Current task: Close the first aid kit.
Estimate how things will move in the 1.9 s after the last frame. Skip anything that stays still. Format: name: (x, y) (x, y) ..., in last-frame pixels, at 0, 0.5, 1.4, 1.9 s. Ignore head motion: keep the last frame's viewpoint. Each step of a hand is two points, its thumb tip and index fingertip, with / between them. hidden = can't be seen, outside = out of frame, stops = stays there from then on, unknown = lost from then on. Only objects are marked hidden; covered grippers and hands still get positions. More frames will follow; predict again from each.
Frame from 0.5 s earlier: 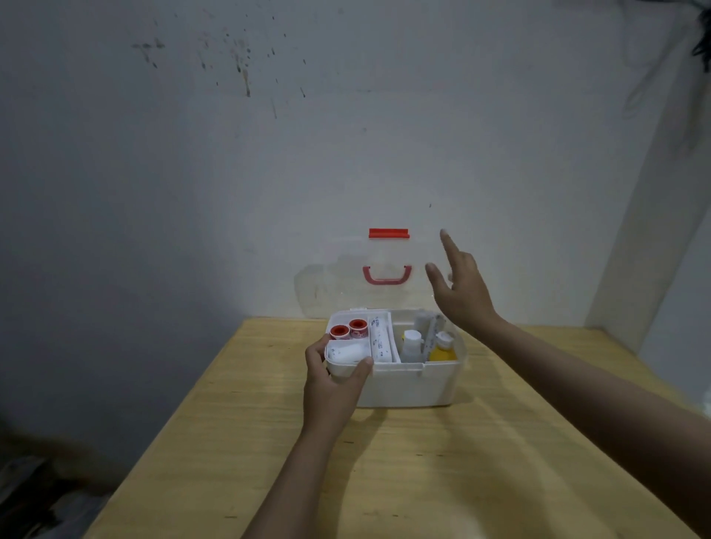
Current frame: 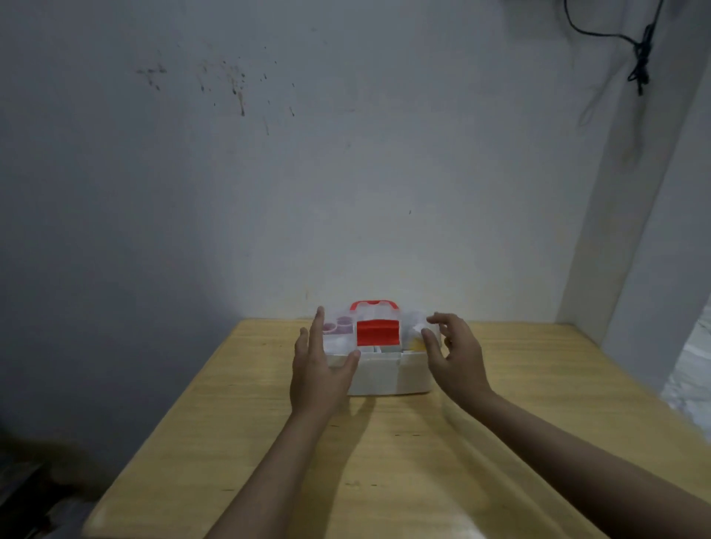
left hand: (358, 349)/(320, 306) (349, 344)/(334, 320) stops
right hand: (425, 330)/(428, 320) (395, 318)/(397, 309) (378, 357)/(387, 325) (379, 350)/(386, 322)

